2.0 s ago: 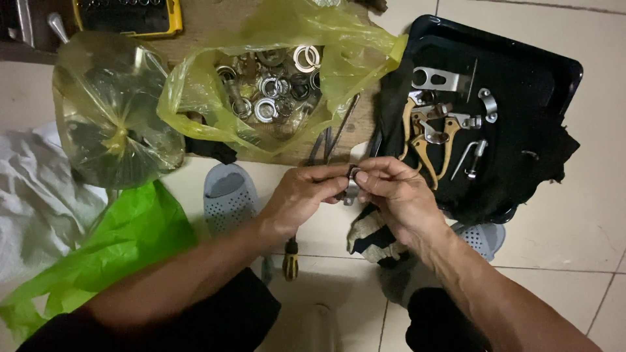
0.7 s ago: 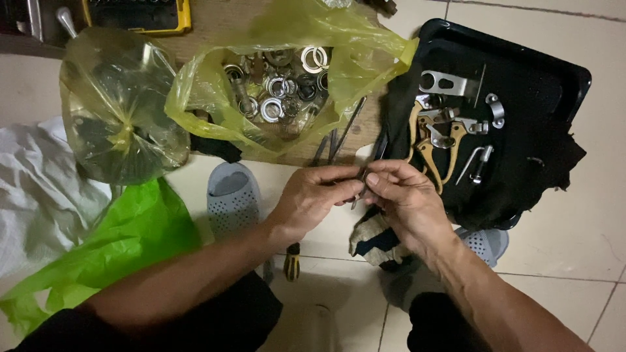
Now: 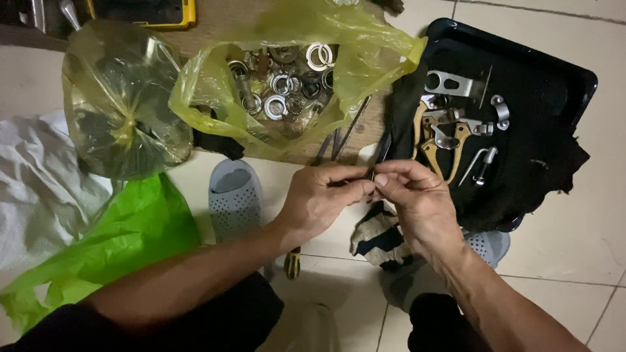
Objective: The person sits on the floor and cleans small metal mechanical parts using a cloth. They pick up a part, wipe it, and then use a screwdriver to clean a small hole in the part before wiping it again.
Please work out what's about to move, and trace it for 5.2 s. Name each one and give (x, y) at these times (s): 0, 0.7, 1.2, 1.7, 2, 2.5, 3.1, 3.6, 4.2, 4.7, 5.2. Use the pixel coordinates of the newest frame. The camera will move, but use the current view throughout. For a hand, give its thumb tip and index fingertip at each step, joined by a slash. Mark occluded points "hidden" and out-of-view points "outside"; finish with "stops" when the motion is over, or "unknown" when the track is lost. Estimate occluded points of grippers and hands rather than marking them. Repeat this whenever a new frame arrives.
curved silver metal clamp: (372, 186) (376, 192) (377, 187) (377, 190) (380, 190) (383, 190) (383, 188) stops
left hand: (374, 183)/(372, 169) (375, 184)/(378, 172) (380, 186)/(377, 170) (381, 188)/(378, 165) (382, 190)/(381, 165) (377, 183)/(385, 165) (377, 184)/(383, 164) (375, 188)/(380, 167) (381, 183)/(385, 164) stops
right hand: (375, 179)/(379, 165) (383, 182)/(386, 168) (384, 180)/(385, 170) (388, 176)/(386, 168) (389, 174)/(385, 170) (390, 176)/(386, 171) (392, 177)/(389, 169) (394, 178)/(393, 169) (399, 171)/(394, 164) (397, 171)/(394, 169) (396, 172)/(394, 170)

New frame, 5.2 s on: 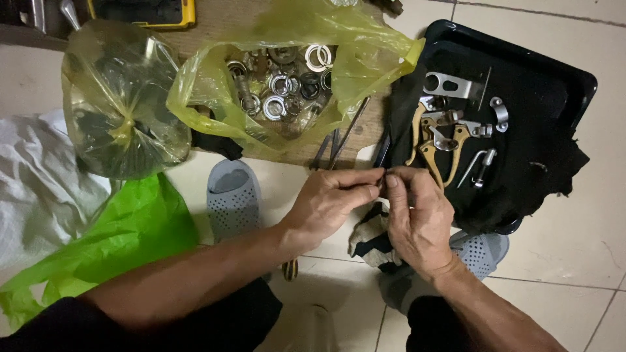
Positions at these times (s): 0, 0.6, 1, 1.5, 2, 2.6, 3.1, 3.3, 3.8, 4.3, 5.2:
curved silver metal clamp: (382, 186) (381, 184) (384, 185) (383, 189) (382, 188) (383, 189) (385, 192) (385, 192) (360, 188) (346, 181) (331, 169)
left hand: (380, 187)/(384, 169) (377, 186)/(383, 168) (376, 186)/(383, 168) (380, 189)/(387, 171) (380, 190)/(385, 172) (378, 186)/(386, 168) (378, 187)/(390, 170) (377, 183)/(391, 167) (376, 186)/(372, 176) (354, 188)/(349, 181) (337, 174)/(330, 165)
right hand: (394, 173)/(391, 172) (389, 174)/(388, 169) (394, 174)/(393, 170) (389, 177)/(393, 184) (390, 177)/(388, 172) (386, 178)/(387, 169) (386, 179)/(389, 180) (396, 178)/(394, 181) (380, 175)/(375, 188) (368, 189)/(357, 203) (392, 146)/(399, 138)

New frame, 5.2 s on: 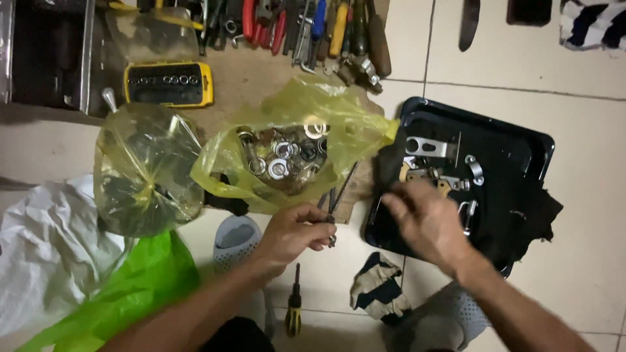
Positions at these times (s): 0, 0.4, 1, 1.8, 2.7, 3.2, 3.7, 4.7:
curved silver metal clamp: (330, 224) (319, 219) (302, 204) (317, 210) hidden hidden hidden hidden
yellow and black screwdriver: (294, 303) (294, 303) (294, 303) (315, 298) hidden hidden hidden hidden
left hand: (335, 229)/(328, 221) (322, 225)/(320, 215) (306, 210)/(303, 203) (321, 223)/(318, 207) unknown
right hand: (381, 203)/(386, 195) (389, 101)/(396, 97) (311, 281)/(323, 266) (321, 294)/(324, 293) unknown

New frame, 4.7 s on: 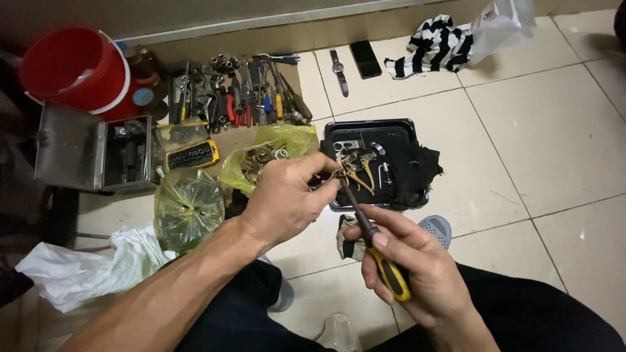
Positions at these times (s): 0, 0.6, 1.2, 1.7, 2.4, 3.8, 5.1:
curved silver metal clamp: (335, 175) (337, 178) (341, 176) (343, 179) (350, 180) (347, 182) (339, 181)
left hand: (334, 178)/(337, 174) (337, 180)/(341, 179) (339, 179)/(345, 172) (342, 182)/(348, 175) (353, 188)/(354, 168) (347, 188)/(352, 169) (339, 187)/(344, 165)
right hand: (376, 238)/(357, 210) (363, 244)/(359, 212) (376, 240)/(361, 213) (375, 244)/(363, 214) (374, 246)/(368, 212) (375, 243)/(392, 234) (371, 245)/(380, 241)

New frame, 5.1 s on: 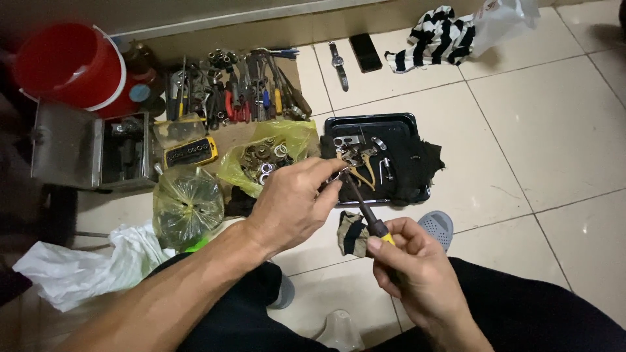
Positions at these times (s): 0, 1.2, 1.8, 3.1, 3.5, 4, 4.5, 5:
curved silver metal clamp: (339, 176) (335, 178) (336, 180) (347, 193) (348, 211) (339, 220) (333, 214) (256, 176)
yellow and black screwdriver: (377, 230) (372, 230) (371, 234) (382, 212) (388, 212) (374, 217) (369, 212) (332, 242)
left hand: (339, 182)/(345, 160) (331, 183)/(343, 165) (330, 184)/(344, 167) (341, 198)/(347, 174) (340, 202)/(334, 203) (334, 227)/(341, 222) (320, 219)/(328, 213) (254, 170)/(266, 164)
right hand: (372, 241)/(381, 237) (381, 231)/(369, 246) (382, 229)/(356, 244) (353, 214)/(361, 205) (356, 220)/(364, 208) (343, 230)/(349, 210) (342, 220)/(347, 205) (327, 253)/(335, 250)

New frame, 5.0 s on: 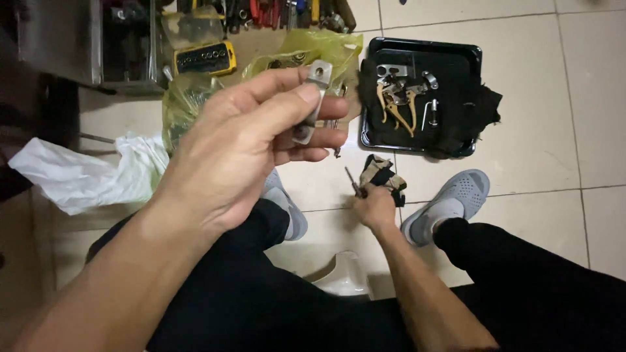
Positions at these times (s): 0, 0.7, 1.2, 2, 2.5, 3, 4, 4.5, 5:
curved silver metal clamp: (312, 101) (277, 48) (275, 74) (318, 59) (351, 86) (357, 85) (376, 83) (392, 78) (402, 86)
yellow and black screwdriver: (358, 190) (347, 201) stops
small dark screw: hidden hidden (338, 153) (354, 79) (362, 78) (367, 77) (387, 73) (403, 66) (414, 69)
left hand: (313, 91)/(328, 85) (274, 66)/(280, 37) (271, 77)/(280, 69) (315, 63)/(321, 46) (350, 95)/(359, 75) (363, 100)/(362, 79) (367, 93)/(381, 61) (380, 89)/(398, 60) (392, 99)/(413, 65)
right hand: (350, 201)/(359, 198) (338, 168)/(346, 166) (339, 153)/(344, 157) (360, 85)/(370, 67) (365, 89)/(376, 69) (368, 88)/(379, 72) (387, 88)/(388, 77) (400, 86)/(406, 71) (415, 87)/(405, 79)

